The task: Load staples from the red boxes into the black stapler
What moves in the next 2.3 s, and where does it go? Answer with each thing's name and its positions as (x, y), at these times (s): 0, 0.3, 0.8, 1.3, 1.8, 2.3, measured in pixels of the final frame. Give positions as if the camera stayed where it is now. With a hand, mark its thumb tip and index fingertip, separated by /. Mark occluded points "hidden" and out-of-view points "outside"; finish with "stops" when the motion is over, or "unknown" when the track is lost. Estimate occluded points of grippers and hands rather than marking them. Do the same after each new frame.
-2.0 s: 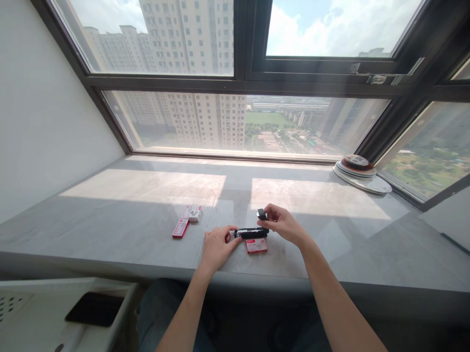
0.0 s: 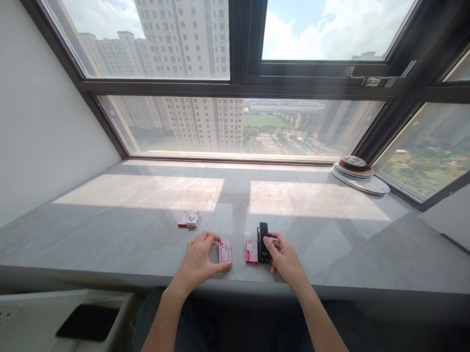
red staple box: (225, 252) (254, 250) (253, 249) (253, 249) (253, 249) hidden
red staple box: (184, 219) (184, 219) (184, 228) (184, 237) (237, 247) (256, 248)
left hand: (228, 262)/(222, 242) (258, 265)/(255, 240) (205, 216)/(209, 209) (184, 247)/(182, 240) (237, 260)/(236, 238) (260, 266)/(257, 237)

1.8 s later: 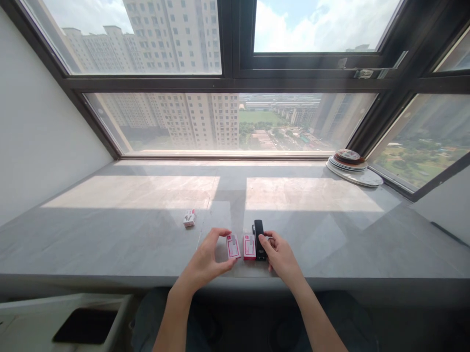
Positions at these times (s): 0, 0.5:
red staple box: (233, 245) (252, 246)
left hand: (233, 258)/(232, 237) (257, 263)/(253, 234)

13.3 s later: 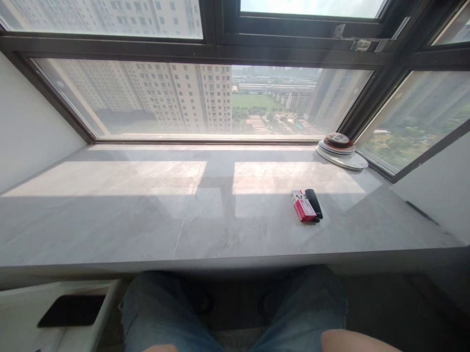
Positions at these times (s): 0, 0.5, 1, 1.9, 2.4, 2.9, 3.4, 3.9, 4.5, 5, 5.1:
black stapler: (314, 203) (314, 203) (281, 204) (261, 217) (259, 219) (248, 214) (236, 218) (251, 218) (251, 218) (252, 212) (251, 212)
red staple box: hidden hidden hidden (217, 219) (215, 210) (222, 235) (221, 233) (222, 235) (242, 234) (227, 236) (226, 236)
red staple box: (305, 209) (305, 209) (305, 209) (182, 209) (172, 229) stops

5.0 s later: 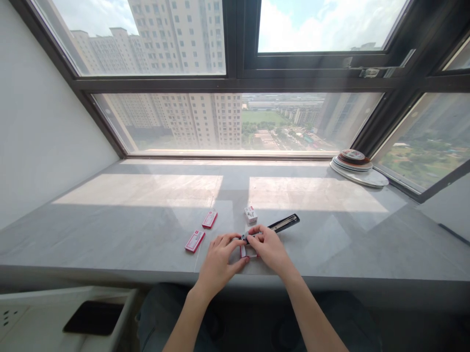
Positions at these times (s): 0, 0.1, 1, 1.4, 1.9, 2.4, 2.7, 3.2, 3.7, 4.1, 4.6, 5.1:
black stapler: (272, 228) (271, 228) (269, 231) (263, 231) (253, 229) (256, 231) (270, 233) (262, 224) (208, 229) (195, 223) stops
red staple box: (247, 251) (246, 251) (255, 252) (257, 250) (249, 251) (207, 240) hidden hidden hidden hidden (185, 231) (185, 231)
red staple box: (210, 219) (210, 219) (210, 219) (210, 219) (210, 219) (210, 219) (218, 217) (242, 213) (194, 218) (181, 212) stops
small white patterned box: (251, 214) (251, 214) (251, 214) (251, 214) (251, 214) (251, 214) (251, 214) (253, 214) (200, 218) (187, 212) stops
left hand: (246, 258)/(248, 245) (245, 258)/(246, 245) (256, 260)/(254, 242) (264, 254)/(255, 244) (251, 253)/(247, 250) (211, 241)/(207, 222) (229, 234)/(224, 215) (255, 228)/(250, 211) (201, 231)/(202, 217) (186, 224)/(188, 212) (234, 235)/(236, 220) (244, 233)/(243, 217)
right hand: (249, 236)/(250, 236) (248, 236)/(248, 237) (272, 247)/(276, 250) (274, 224)/(274, 220) (253, 232)/(256, 226) (257, 233)/(259, 227) (268, 229)/(268, 227) (259, 218)/(261, 226) (209, 228)/(206, 225) (196, 222)/(201, 214) (268, 224)/(267, 213) (269, 235)/(269, 219)

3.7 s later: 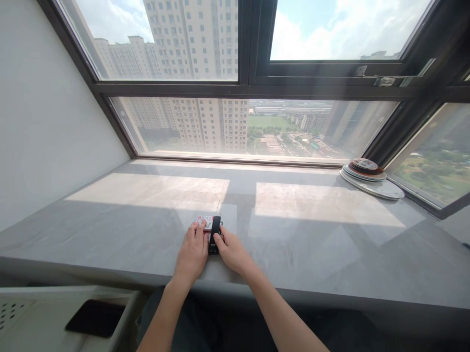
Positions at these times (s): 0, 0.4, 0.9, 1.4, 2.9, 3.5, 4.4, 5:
black stapler: (215, 235) (202, 228) stops
red staple box: (201, 222) (188, 216) stops
small white patterned box: (209, 223) (196, 216) stops
left hand: (208, 236)/(209, 222) (193, 228)/(195, 216) (242, 243)/(244, 227) (251, 241)/(251, 224) (251, 239)/(251, 224) unknown
right hand: (217, 234)/(213, 230) (204, 227)/(208, 218) (277, 233)/(275, 221) (277, 244)/(278, 227) stops

